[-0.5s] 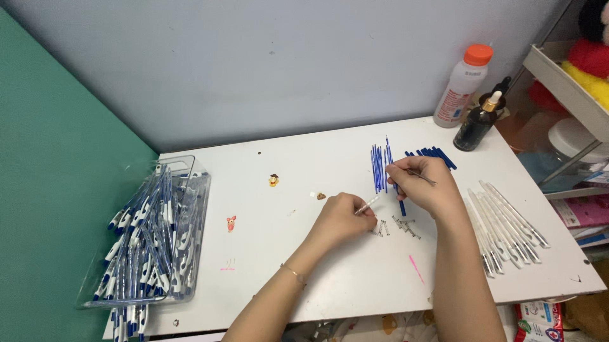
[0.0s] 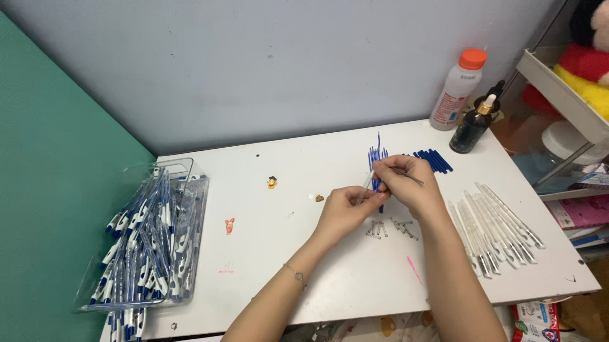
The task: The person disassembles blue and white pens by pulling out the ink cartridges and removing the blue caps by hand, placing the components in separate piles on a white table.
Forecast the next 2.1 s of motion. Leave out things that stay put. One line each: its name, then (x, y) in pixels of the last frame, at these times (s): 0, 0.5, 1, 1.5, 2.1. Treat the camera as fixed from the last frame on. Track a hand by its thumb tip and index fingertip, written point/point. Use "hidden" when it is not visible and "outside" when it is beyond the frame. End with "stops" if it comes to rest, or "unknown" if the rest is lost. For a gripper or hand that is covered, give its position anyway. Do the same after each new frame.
translucent white pen barrel: (363, 190) (354, 193) (339, 184) (337, 185) (346, 193)
thin blue ink cartridge: (380, 166) (373, 182) hidden hidden hidden
dark blue tubular cap: (381, 203) (370, 204) (355, 177) hidden hidden
metal tweezers: (406, 175) (388, 175) (385, 177) (399, 177) (411, 168)
left hand: (384, 198)/(378, 200) (370, 204)/(367, 201) (360, 187)/(355, 183) (358, 187)/(351, 177) (349, 185)/(359, 182)
right hand: (374, 166)/(375, 166) (380, 169)/(384, 167) (358, 167)/(354, 166) (381, 165)/(380, 156) (420, 163)/(421, 155)

